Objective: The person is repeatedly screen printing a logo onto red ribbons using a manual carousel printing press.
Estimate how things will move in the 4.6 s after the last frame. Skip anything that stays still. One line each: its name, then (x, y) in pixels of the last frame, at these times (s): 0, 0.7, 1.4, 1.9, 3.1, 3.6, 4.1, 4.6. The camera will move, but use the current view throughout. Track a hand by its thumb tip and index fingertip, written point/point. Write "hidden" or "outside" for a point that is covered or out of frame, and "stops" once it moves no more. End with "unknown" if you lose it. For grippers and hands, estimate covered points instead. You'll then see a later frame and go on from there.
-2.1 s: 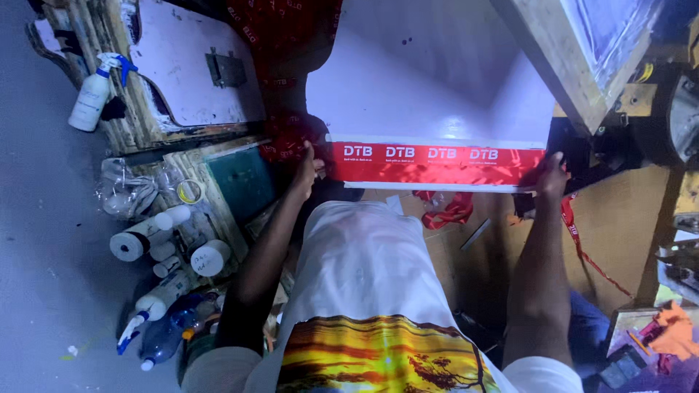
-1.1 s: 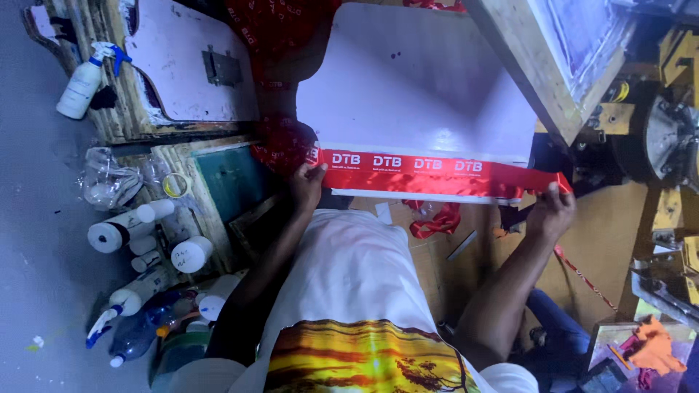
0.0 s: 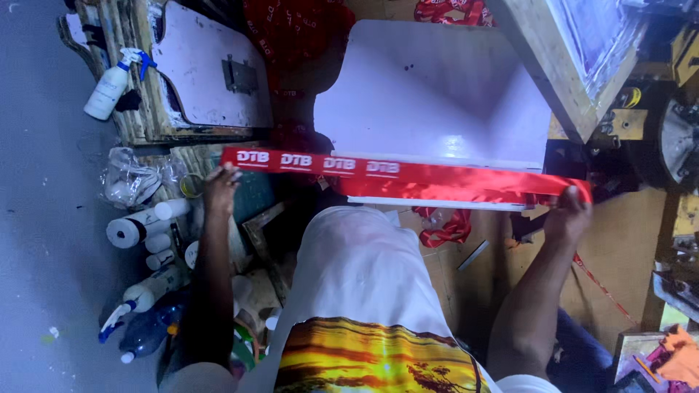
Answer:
red satin ribbon: (406, 171) (372, 170) (368, 168) (366, 166) (365, 167) (438, 173) stops
wooden screen printing frame: (579, 44) (579, 44) (579, 44) (579, 44) (579, 44) (579, 44) (579, 44) outside
left hand: (231, 167)/(228, 164) (178, 157)/(177, 161) (177, 151)/(175, 159) (176, 148)/(175, 157) (187, 155)/(189, 165) (332, 171)/(325, 156) (351, 191)/(347, 166) (368, 203)/(368, 194)
right hand: (561, 189)/(561, 195) (544, 180)/(547, 192) (539, 175)/(540, 193) (543, 175)/(542, 192) (537, 178)/(541, 193) (386, 188)/(396, 171) (481, 177)/(491, 177) (530, 97)/(546, 90)

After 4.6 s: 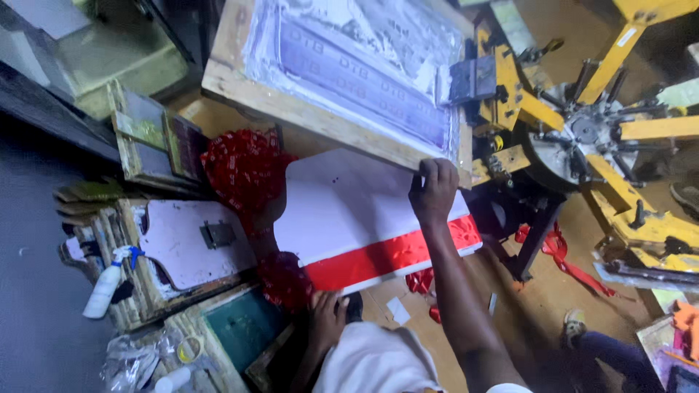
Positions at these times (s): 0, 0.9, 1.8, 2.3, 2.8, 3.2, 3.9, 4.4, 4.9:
wooden screen printing frame: (349, 66) (360, 194) (358, 226) (355, 221) (349, 217) (352, 213) (354, 217) stops
small dark squeegee: (470, 81) (470, 81) (422, 192) (407, 229) (413, 225) (285, 275) (346, 260) (394, 240) (358, 242)
left hand: (345, 299)/(342, 292) (263, 280)/(250, 267) (280, 280)/(280, 265) (273, 225)/(281, 240) (272, 223)/(278, 243) (271, 225)/(279, 241) stops
right hand: (416, 173)/(422, 166) (468, 269)/(462, 266) (420, 200)/(427, 195) (418, 244)/(423, 232) (431, 234)/(435, 225) (317, 293)/(318, 278) (377, 279)/(382, 269) (423, 253)/(429, 246) (395, 257)/(402, 252)

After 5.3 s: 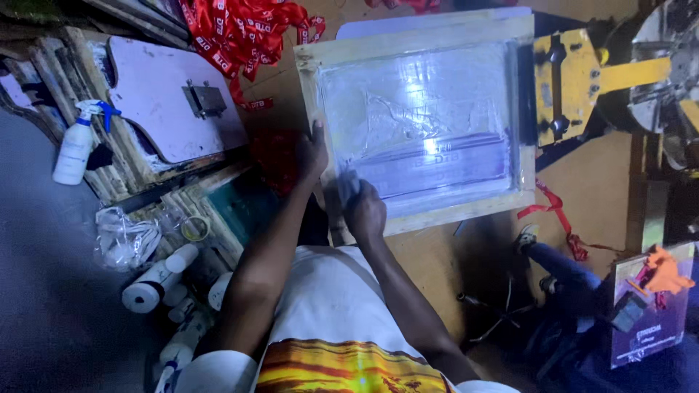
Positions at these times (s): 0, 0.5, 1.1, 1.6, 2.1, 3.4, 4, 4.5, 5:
red satin ribbon: hidden hidden hidden (397, 185) (397, 185) (448, 173) (473, 185) (397, 181) (385, 178)
wooden screen printing frame: (417, 122) (417, 127) (428, 128) (529, 151) (539, 133) (636, 80) stops
small dark squeegee: (351, 183) (524, 109) (653, 137) stops
left hand: (320, 120)/(316, 138) (320, 162)/(318, 150) (336, 207)/(337, 221) (360, 202)/(357, 216) (359, 199)/(361, 200) (369, 190)/(365, 195) (325, 208)/(319, 204) (210, 210)/(205, 212) (193, 211)/(190, 220)
right hand: (351, 200)/(364, 181) (516, 116)/(526, 106) (409, 212)/(407, 187) (456, 360)/(459, 333) (502, 331)/(497, 322) (544, 152)/(536, 152) (623, 180)/(621, 170) (547, 154)/(548, 165) (530, 156)/(534, 158)

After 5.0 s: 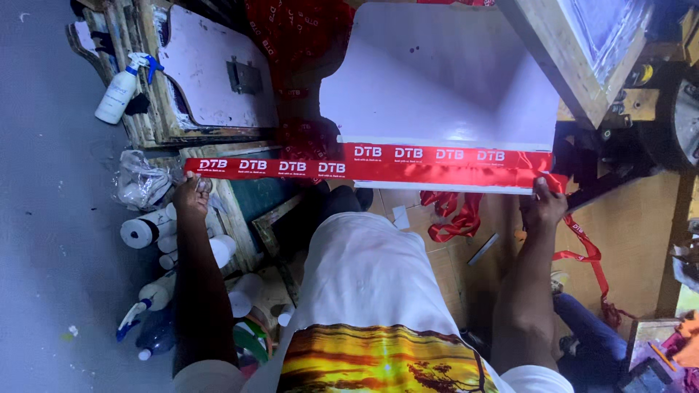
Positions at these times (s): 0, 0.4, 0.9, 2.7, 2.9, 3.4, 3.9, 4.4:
red satin ribbon: (377, 171) (374, 173) (369, 173) (375, 176) (406, 175) (436, 175) stops
left hand: (191, 167)/(187, 175) (187, 173)/(185, 180) (182, 168)/(180, 174) (210, 166)/(188, 167) (307, 174)/(300, 167) (329, 164)/(333, 169) (324, 136)/(335, 147) (343, 161)/(339, 161)
right hand: (538, 178)/(543, 181) (533, 177)/(538, 183) (542, 176)/(543, 182) (522, 187)/(536, 181) (455, 179)/(462, 181) (536, 171)/(543, 172) (547, 154)/(524, 158) (563, 164)/(553, 165)

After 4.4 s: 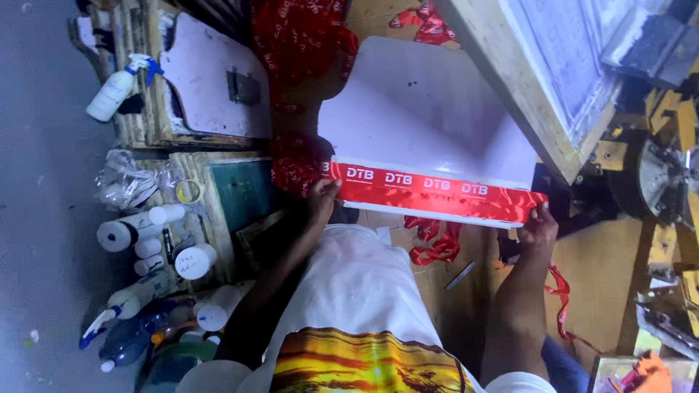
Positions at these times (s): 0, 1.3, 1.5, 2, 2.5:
red satin ribbon: (435, 184) (412, 189) (406, 182) (368, 184) (360, 183)
left hand: (340, 180)/(335, 180) (280, 189)/(277, 190) (244, 171)/(242, 172) (183, 164)/(187, 169) (164, 159)/(169, 164)
right hand: (545, 202)/(535, 202) (553, 204)/(543, 201) (564, 206)/(561, 201) (532, 205)/(538, 207) (523, 204)/(527, 210)

